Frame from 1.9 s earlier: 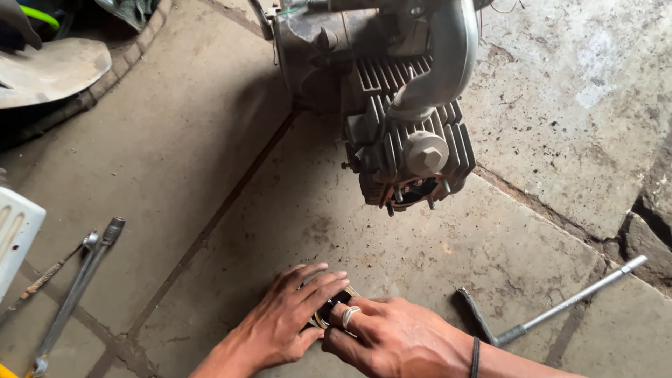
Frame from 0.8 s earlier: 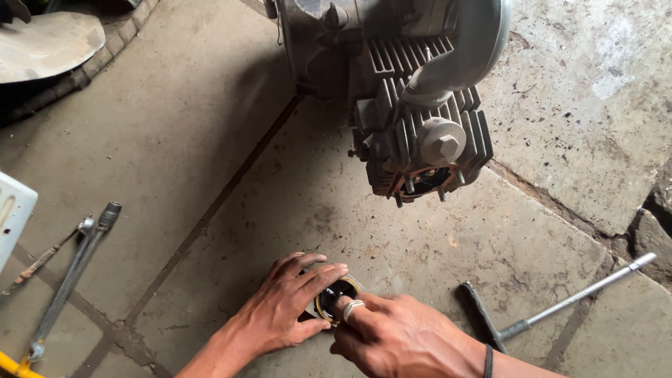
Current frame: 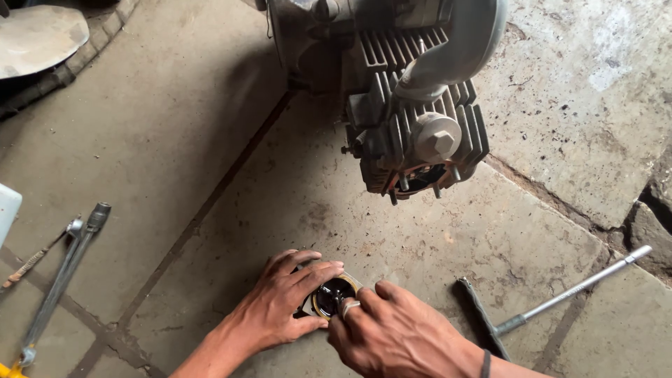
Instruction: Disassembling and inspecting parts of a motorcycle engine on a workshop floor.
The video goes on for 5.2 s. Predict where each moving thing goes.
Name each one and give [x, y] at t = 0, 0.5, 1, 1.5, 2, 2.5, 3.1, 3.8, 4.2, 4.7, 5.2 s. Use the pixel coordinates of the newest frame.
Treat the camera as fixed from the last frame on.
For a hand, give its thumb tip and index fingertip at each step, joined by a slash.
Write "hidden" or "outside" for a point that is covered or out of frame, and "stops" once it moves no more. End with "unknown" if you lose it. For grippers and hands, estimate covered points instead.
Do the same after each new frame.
right hand: [346, 337]/[350, 321] [337, 337]/[361, 320] [337, 329]/[350, 314] [345, 333]/[368, 328] [331, 342]/[349, 310] [338, 335]/[354, 324] [338, 330]/[358, 316] [332, 341]/[357, 315] [336, 336]/[346, 312] [347, 334]/[365, 323] [346, 336]/[365, 325]

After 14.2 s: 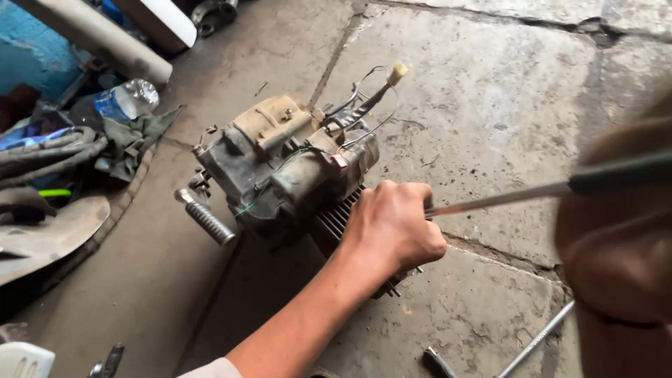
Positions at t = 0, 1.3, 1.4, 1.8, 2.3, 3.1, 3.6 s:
motorcycle engine: [310, 178] [299, 193] [301, 191] [306, 192] [304, 194] stops
T-handle socket wrench with dark grip: hidden [538, 248] [535, 242] [527, 194] [504, 212] [511, 213] hidden
left hand: [418, 230]/[422, 219] [365, 235]/[391, 215] [365, 235]/[392, 216] [364, 253]/[393, 220] [373, 267]/[393, 225] [364, 265]/[392, 223] [355, 269]/[387, 224]

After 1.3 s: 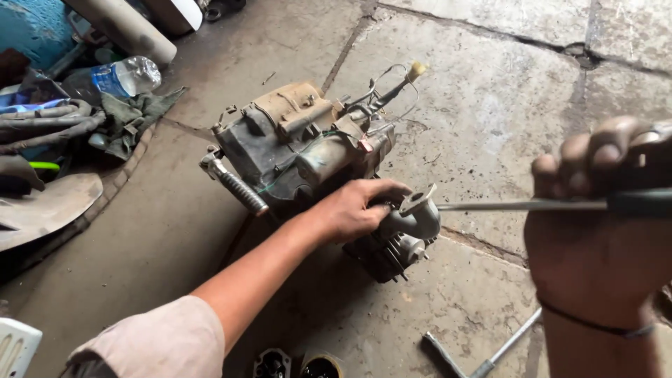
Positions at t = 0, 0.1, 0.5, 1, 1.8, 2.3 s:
T-handle socket wrench with dark grip: [562, 206] [558, 202] [550, 163] [532, 176] [526, 188] hidden
left hand: [385, 211]/[409, 193] [384, 211]/[409, 195] [382, 227]/[409, 200] [390, 241]/[407, 204] [381, 239]/[406, 203] [373, 243]/[403, 203]
right hand: outside/[630, 180] outside/[616, 182] [630, 131]/[600, 126] [625, 179]/[608, 147] [622, 193]/[608, 176] unknown

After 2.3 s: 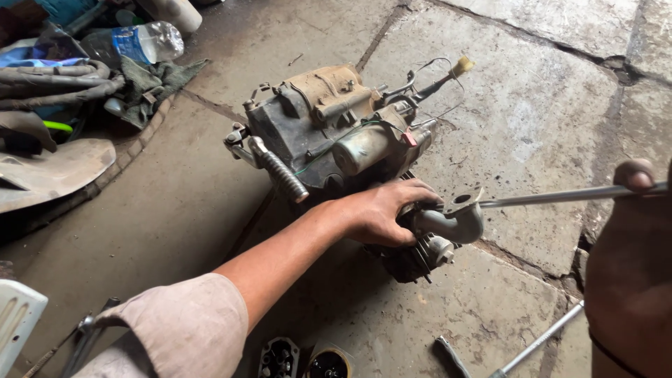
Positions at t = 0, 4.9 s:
motorcycle engine: [355, 160] [303, 144]
left hand: [405, 240]/[439, 202] [394, 123]/[387, 105]

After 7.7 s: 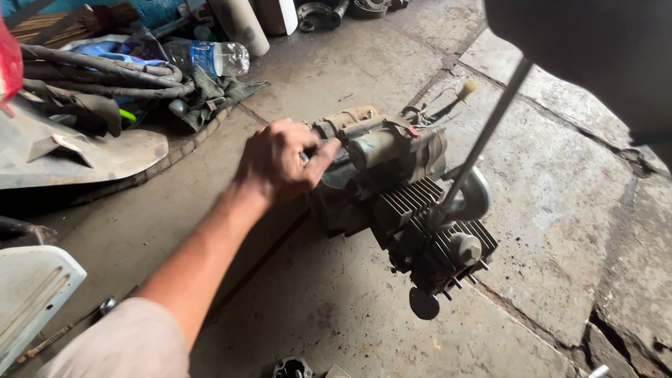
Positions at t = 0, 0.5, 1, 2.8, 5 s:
motorcycle engine: [391, 194] [382, 192] [381, 186] [384, 191] [377, 198]
T-handle socket wrench with dark grip: hidden hidden [479, 133] hidden [504, 185]
left hand: [328, 140]/[317, 144] [296, 120]/[278, 143] [293, 124]/[276, 143] [275, 77]/[272, 104] [270, 75]/[273, 104]

